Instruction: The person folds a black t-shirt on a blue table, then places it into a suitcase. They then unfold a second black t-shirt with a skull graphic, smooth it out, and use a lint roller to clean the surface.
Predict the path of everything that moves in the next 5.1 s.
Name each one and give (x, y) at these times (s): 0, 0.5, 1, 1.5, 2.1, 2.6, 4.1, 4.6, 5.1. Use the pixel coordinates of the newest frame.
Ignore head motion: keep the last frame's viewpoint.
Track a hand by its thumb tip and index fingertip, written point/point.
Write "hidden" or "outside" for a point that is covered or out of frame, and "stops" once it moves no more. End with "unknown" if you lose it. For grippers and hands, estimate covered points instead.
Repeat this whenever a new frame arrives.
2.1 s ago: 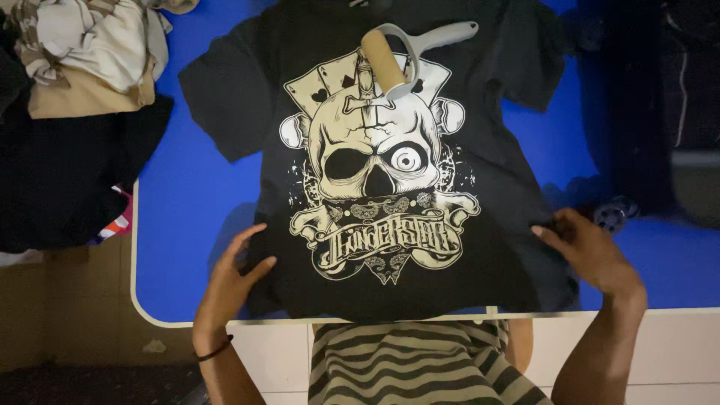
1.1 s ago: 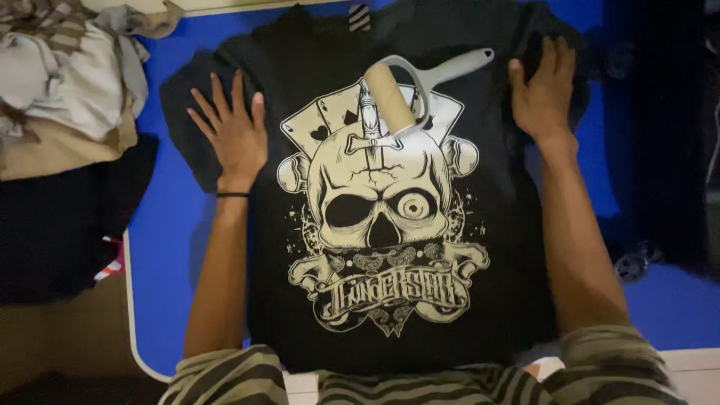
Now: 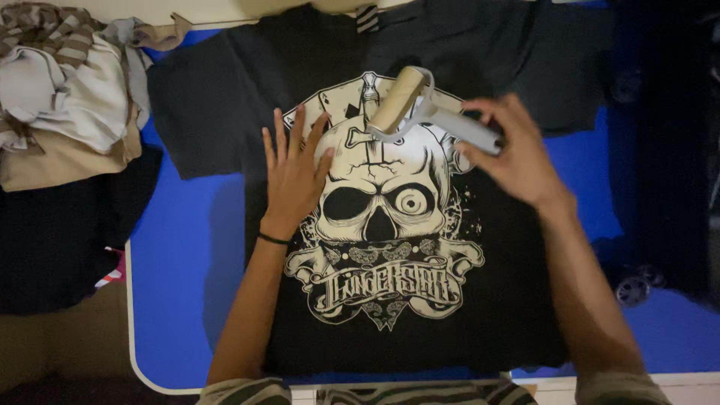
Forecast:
lint roller with grey handle: (423, 110) (412, 149) (409, 158) (409, 158) (402, 154) (515, 179) (590, 150) (613, 41) (606, 146)
left hand: (330, 148)/(322, 113) (321, 163)/(312, 131) (363, 153)/(355, 117) (383, 156)/(373, 122) (379, 153)/(369, 123) (449, 183)/(442, 159) (507, 93)/(501, 51) (514, 102)/(501, 55) (508, 93)/(501, 51)
right hand: (460, 149)/(467, 108) (423, 219)/(429, 183) (549, 142)/(572, 110) (473, 224)/(453, 195) (436, 235)/(410, 222) (512, 213)/(523, 198) (584, 164)/(589, 148) (607, 46)/(620, 29) (603, 166)/(608, 147)

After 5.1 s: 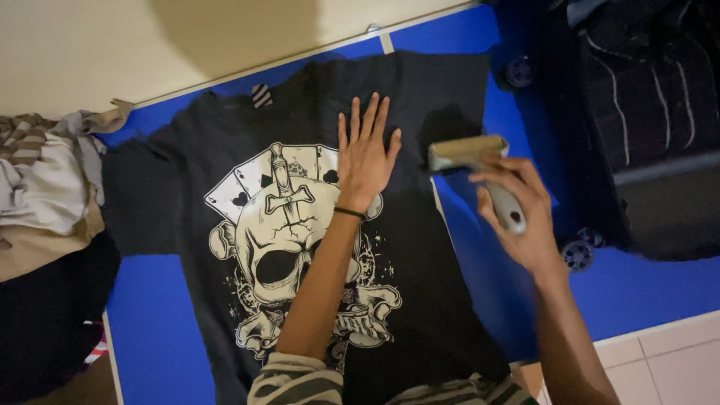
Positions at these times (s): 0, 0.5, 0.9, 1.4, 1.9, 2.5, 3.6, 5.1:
lint roller with grey handle: (479, 172) (481, 152) (460, 153) (453, 137) (431, 67) (453, 148) (475, 167) (447, 104)
left hand: (399, 133)/(384, 98) (430, 183)/(395, 120) (428, 196)/(389, 121) (383, 141)/(370, 107) (396, 144)/(383, 114) (383, 143)/(379, 113) (413, 196)/(417, 175) (401, 163)/(395, 132)
right hand: (473, 194)/(473, 176) (477, 173)/(475, 156) (458, 176)/(456, 156) (448, 150)/(444, 134) (423, 85)/(420, 68) (451, 171)/(448, 151) (477, 180)/(472, 164) (445, 126)/(442, 108)

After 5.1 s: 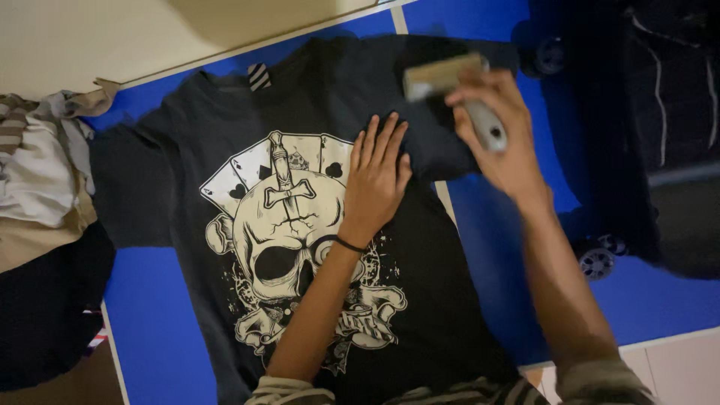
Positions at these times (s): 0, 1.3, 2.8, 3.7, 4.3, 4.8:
lint roller with grey handle: (459, 93) (486, 141) (496, 98) (484, 136) (446, 94) (452, 97)
left hand: (406, 156)/(401, 122) (414, 127)/(400, 83) (411, 120)/(396, 79) (416, 153)/(397, 102) (395, 150)/(378, 109) (408, 154)/(395, 126)
right hand: (456, 119)/(453, 99) (481, 153)/(481, 137) (487, 115)/(489, 96) (481, 150)/(480, 135) (442, 115)/(440, 96) (455, 111)/(451, 92)

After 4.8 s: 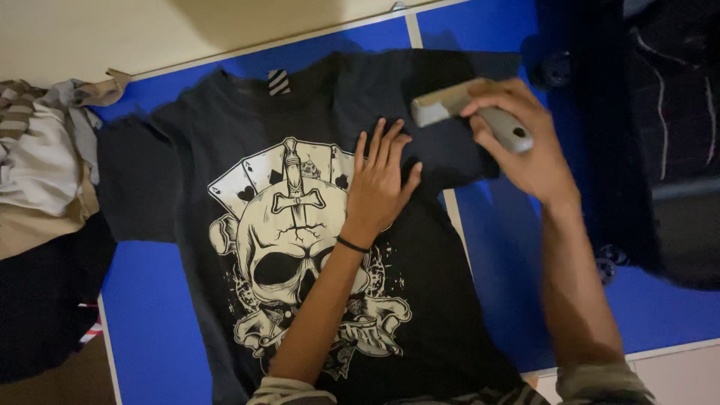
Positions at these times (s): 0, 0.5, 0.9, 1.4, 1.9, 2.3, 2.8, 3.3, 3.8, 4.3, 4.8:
lint roller with grey handle: (468, 113) (451, 72) (493, 196) (482, 107) (496, 183) (505, 88) (475, 169) (455, 117) (457, 103) (478, 159) (479, 178)
left hand: (419, 165)/(407, 137) (417, 164)/(404, 133) (414, 160)/(401, 128) (418, 168)/(414, 131) (427, 170)/(417, 132) (430, 177)/(422, 139) (412, 160)/(397, 125) (421, 171)/(403, 135) (414, 163)/(397, 130) (414, 163)/(402, 126) (415, 165)/(413, 128)
right hand: (470, 126)/(468, 108) (449, 91)/(449, 72) (481, 225)/(481, 200) (468, 119)/(471, 105) (484, 184)/(490, 171) (488, 95)/(495, 89) (478, 157)/(480, 148) (461, 116)/(463, 102) (458, 122)/(461, 108) (470, 169)/(471, 157) (466, 191)/(473, 177)

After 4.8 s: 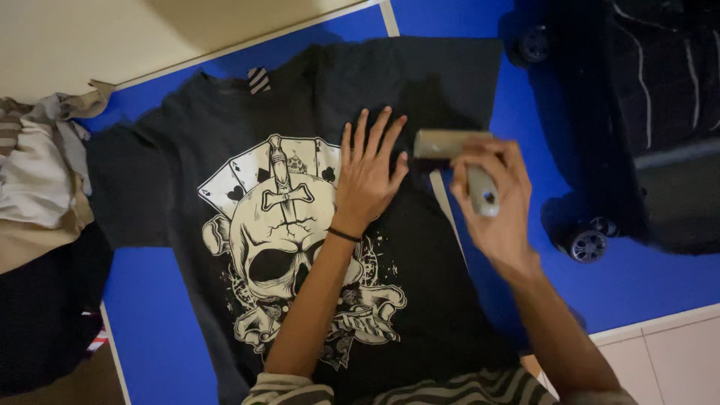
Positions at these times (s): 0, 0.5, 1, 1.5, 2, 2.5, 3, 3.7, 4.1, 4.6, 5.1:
black t-shirt with skull graphic: (299, 234) (299, 234) (299, 234) (299, 234) (299, 234) (299, 234) (299, 234) (317, 224) stops
lint roller with grey handle: (462, 162) (479, 78) (465, 138) (428, 55) (475, 158) (371, 207) (376, 200) (376, 200) (376, 200) (376, 200) (374, 217)
left hand: (404, 155)/(400, 117) (422, 165)/(402, 122) (417, 179)/(392, 110) (413, 171)/(386, 109) (408, 165)/(403, 124) (290, 120)/(286, 98) (310, 128)/(284, 94) (298, 113)/(278, 84) (341, 197)/(325, 161) (350, 216)/(326, 179) (349, 210)/(330, 174)
right hand: (455, 177)/(460, 163) (473, 87)/(479, 76) (467, 154)/(466, 142) (430, 70)/(432, 57) (474, 174)/(477, 160) (370, 250)/(376, 236) (416, 201)/(401, 188) (437, 76)/(454, 41) (424, 213)/(430, 178) (413, 259)/(387, 238) (383, 258)/(370, 239)

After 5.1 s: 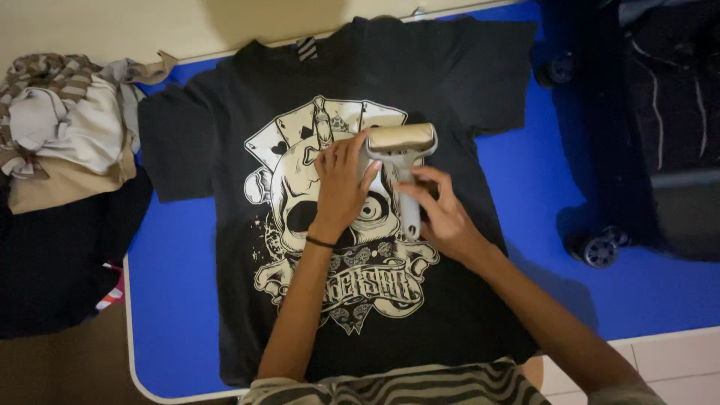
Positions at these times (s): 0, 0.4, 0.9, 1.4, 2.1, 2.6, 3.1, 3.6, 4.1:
lint roller with grey handle: (404, 169) (412, 164) (428, 121) (421, 94) (422, 65) (417, 9) (417, 49) (425, 77) (416, 53)
left hand: (380, 164)/(366, 128) (376, 161)/(362, 127) (371, 69)/(377, 40) (371, 48)/(364, 13) (365, 60)/(370, 22) (371, 62)/(371, 23) (367, 60)/(366, 16) (366, 58)/(368, 17) (363, 59)/(361, 9)
right hand: (407, 213)/(399, 186) (407, 199)/(414, 180) (422, 147)/(430, 130) (415, 121)/(417, 106) (414, 85)/(415, 67) (404, 35)/(409, 13) (409, 77)/(411, 59) (416, 110)/(418, 88) (405, 81)/(407, 61)

